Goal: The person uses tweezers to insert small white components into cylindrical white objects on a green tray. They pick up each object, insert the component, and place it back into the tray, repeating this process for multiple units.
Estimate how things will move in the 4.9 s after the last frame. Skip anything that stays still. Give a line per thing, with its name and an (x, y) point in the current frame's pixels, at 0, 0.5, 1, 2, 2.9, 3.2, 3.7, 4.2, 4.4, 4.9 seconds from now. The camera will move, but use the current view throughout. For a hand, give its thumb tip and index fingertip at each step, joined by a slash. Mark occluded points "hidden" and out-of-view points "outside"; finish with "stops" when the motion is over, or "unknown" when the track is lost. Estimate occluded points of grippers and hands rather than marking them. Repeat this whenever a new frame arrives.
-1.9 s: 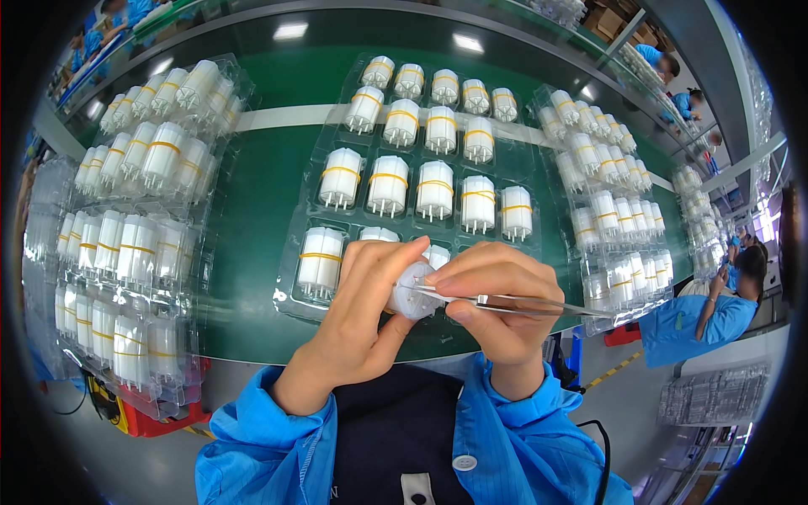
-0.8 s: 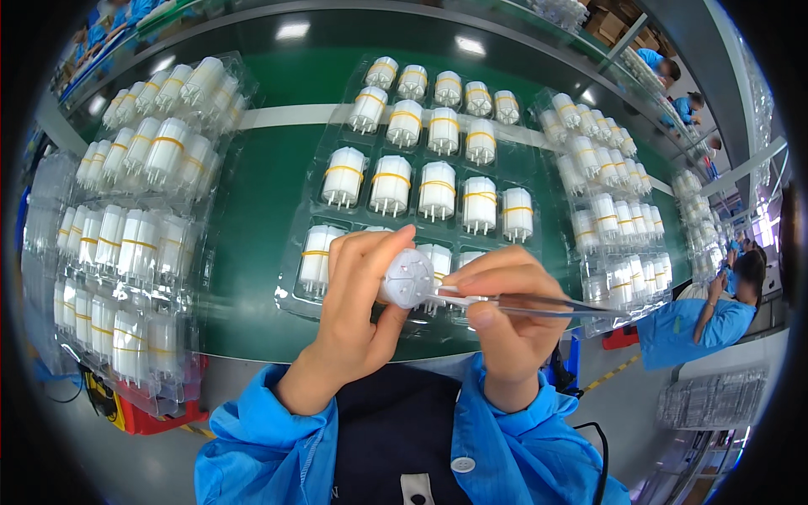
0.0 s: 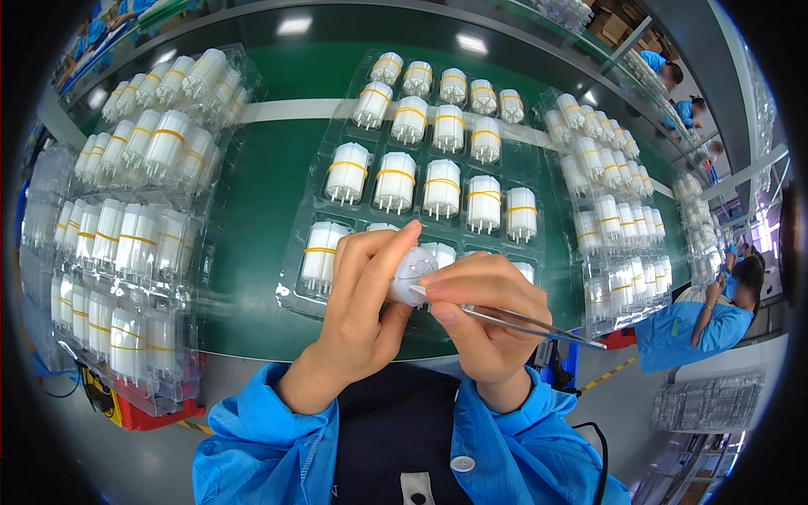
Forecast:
metal tweezers with white tips: (505, 318) (516, 278) (514, 298) (508, 300) (509, 295) (507, 293) (511, 293) (511, 298) (512, 304) (510, 311)
left hand: (404, 294)/(419, 227) (406, 295)/(424, 233) (404, 296)/(421, 242) (409, 287)/(409, 242) (408, 286)/(411, 238) (408, 286)/(411, 238) (399, 297)/(415, 237) (410, 289)/(415, 241) (406, 290)/(413, 241) (400, 300)/(419, 245)
right hand: (425, 305)/(433, 288) (444, 296)/(441, 282) (446, 299)/(447, 283) (444, 301)/(444, 281) (447, 292)/(448, 276) (443, 293)/(444, 278) (451, 291)/(451, 277) (444, 294)/(444, 280) (439, 294)/(438, 285) (433, 303)/(433, 285)

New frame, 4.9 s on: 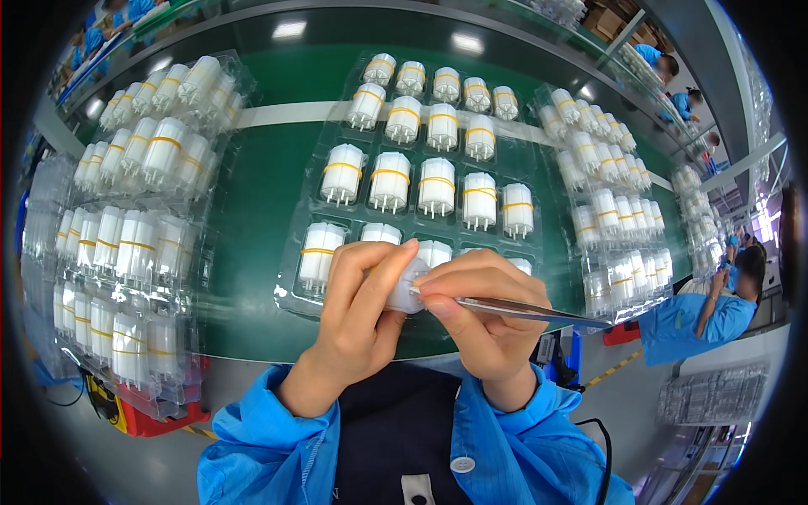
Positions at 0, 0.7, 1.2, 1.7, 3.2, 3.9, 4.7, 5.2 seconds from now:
white cylinder with pins and yellow band: (407, 287) (411, 297) (412, 297) (411, 296) (407, 289) (406, 285) (405, 284) (408, 304)
metal tweezers with white tips: (508, 307) (516, 299) (517, 288) (521, 280) (508, 307) (507, 305) (505, 320) (519, 298)
left hand: (398, 299)/(414, 243) (404, 314)/(421, 247) (405, 316)/(419, 249) (410, 309)/(415, 256) (403, 300)/(412, 241) (409, 299)/(408, 237) (400, 299)/(414, 240) (420, 331)/(418, 259)
right hand: (430, 301)/(429, 282) (446, 309)/(445, 288) (445, 295)/(447, 279) (460, 291)/(455, 272) (435, 306)/(441, 286) (437, 307)/(443, 286) (421, 314)/(422, 297) (447, 314)/(447, 290)

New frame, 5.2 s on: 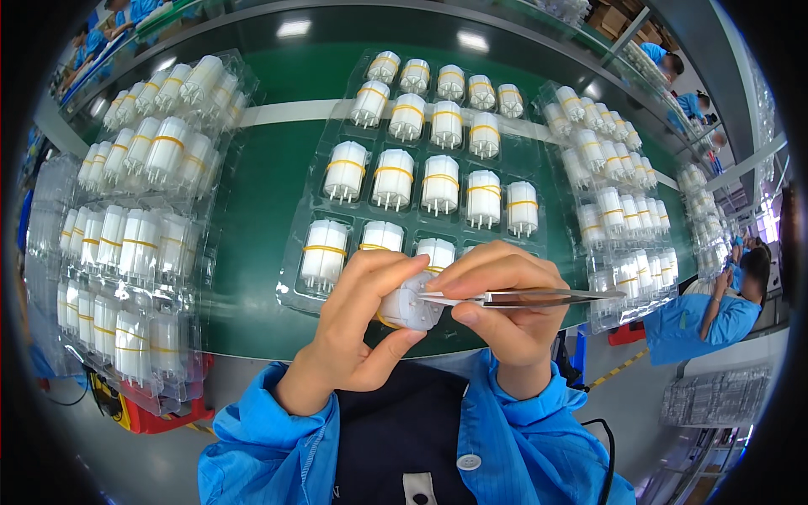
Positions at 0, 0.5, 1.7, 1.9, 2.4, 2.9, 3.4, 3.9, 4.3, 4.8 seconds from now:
white cylinder with pins and yellow band: (409, 303) (409, 306) (395, 289) (395, 286) (397, 285) (397, 286) (401, 302) stops
metal tweezers with white tips: (520, 298) (518, 289) (511, 307) (501, 304) (503, 298) (501, 323) (517, 300) (517, 299) (518, 294) (513, 332)
left hand: (421, 330)/(419, 258) (422, 335)/(424, 264) (405, 303)/(397, 233) (399, 295)/(396, 231) (401, 295)/(395, 225) (402, 294)/(396, 223) (417, 326)/(405, 264) (418, 330)/(409, 269) (417, 326)/(407, 269) (414, 316)/(406, 266)
right hand: (448, 313)/(448, 289) (446, 305)/(451, 286) (442, 314)/(445, 288) (429, 308)/(432, 284) (430, 303)/(431, 283) (415, 309)/(416, 293) (439, 311)/(439, 291) (441, 314)/(441, 289) (442, 302)/(443, 288) (428, 310)/(424, 291)

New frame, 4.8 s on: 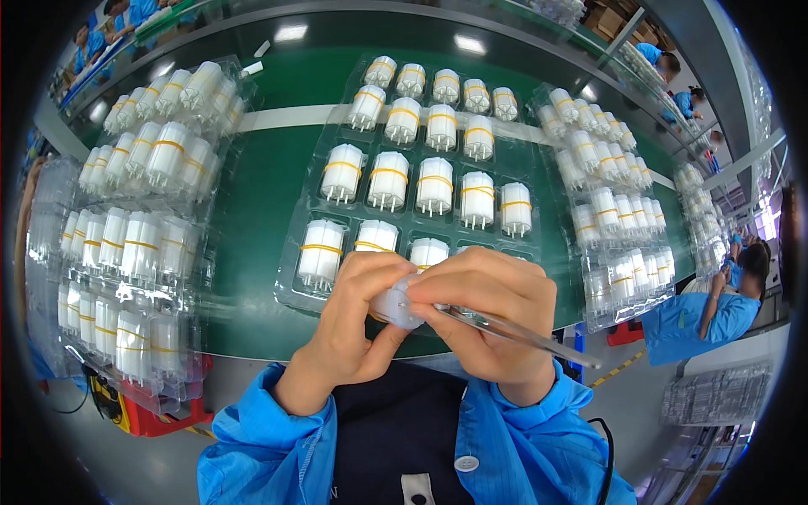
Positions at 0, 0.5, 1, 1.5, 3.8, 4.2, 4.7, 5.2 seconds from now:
white cylinder with pins and yellow band: (398, 303) (416, 291) (545, 116) (525, 151) (513, 155) stops
white cylinder with pins and yellow band: (379, 72) (379, 72) (379, 72) (379, 72) (351, 321) (349, 328) (359, 345) (338, 378)
metal tweezers with white tips: (508, 330) outside (603, 297) (577, 301) (581, 370) (508, 380) (570, 375) (490, 387)
left hand: (412, 317)/(403, 267) (432, 320)/(399, 236) (494, 158)/(521, 108) (523, 170)/(520, 129) (363, 342)/(359, 289) (362, 345)/(352, 293) (365, 352)/(369, 310) (355, 383)/(339, 327)
right hand: (424, 309)/(420, 290) outside (550, 282)/(577, 260) (533, 285)/(548, 267) (550, 360)/(555, 343) (496, 386)/(487, 359) (542, 367)/(547, 345) (459, 416)/(453, 399)

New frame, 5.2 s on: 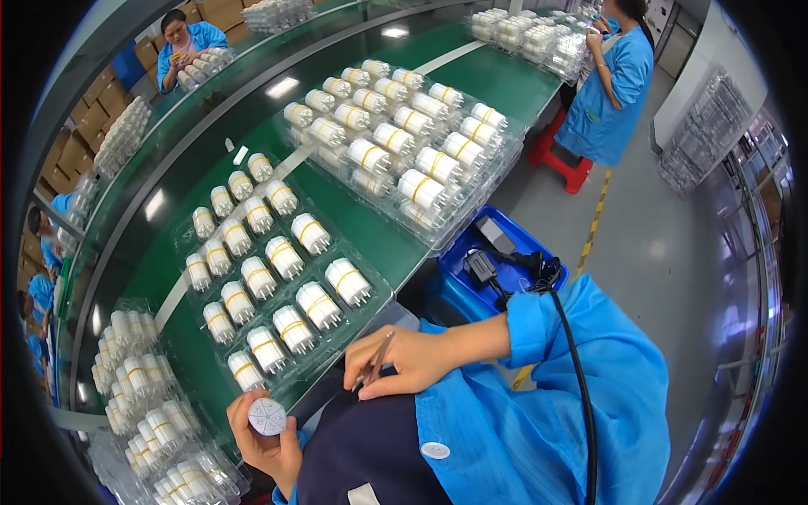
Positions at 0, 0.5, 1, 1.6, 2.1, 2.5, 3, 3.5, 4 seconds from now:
white cylinder with pins and yellow band: (266, 419) (275, 400) (304, 381) (252, 364) (267, 340) (269, 343) (272, 345) (276, 345) (279, 343)
metal tweezers with white tips: (375, 360) (606, 143) (550, 297) (390, 239) (264, 320) (262, 318) (269, 317) stops
left hand: (292, 417)/(248, 393) (296, 404)/(256, 374) (309, 396)/(276, 367) (264, 372)/(228, 352) (271, 346)/(222, 319) (270, 347)/(223, 323) (272, 351)/(229, 322) (276, 351)/(232, 319) (281, 352)/(236, 317)
right hand: (365, 395)/(355, 387) (626, 157)/(601, 120) (553, 340)/(533, 236) (383, 240)/(376, 236) (255, 347)/(239, 331) (253, 344)/(243, 330) (259, 339)/(249, 331) stops

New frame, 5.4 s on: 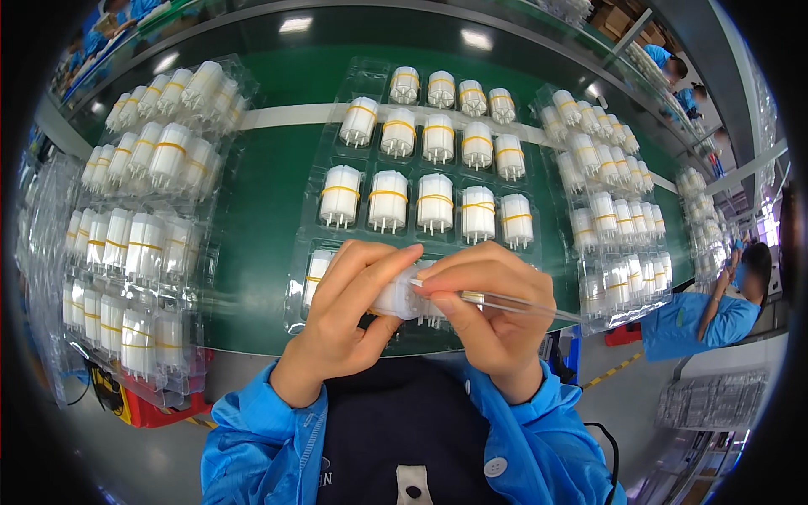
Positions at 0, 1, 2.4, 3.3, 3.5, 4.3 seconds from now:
white cylinder with pins and yellow band: (403, 293) (391, 277) (395, 288) (401, 288) (391, 289) (387, 291)
metal tweezers with white tips: (495, 300) (491, 292) (490, 292) (495, 296) (517, 300) (484, 312)
left hand: (394, 309)/(418, 250) (388, 302)/(392, 240) (396, 314)/(403, 251) (394, 311)/(408, 256) (404, 312)/(395, 253) (394, 308)/(395, 246)
right hand: (434, 295)/(429, 280) (433, 292)/(431, 269) (434, 299)/(432, 278) (428, 289)/(428, 273) (464, 312)/(459, 281) (420, 312)/(417, 291)

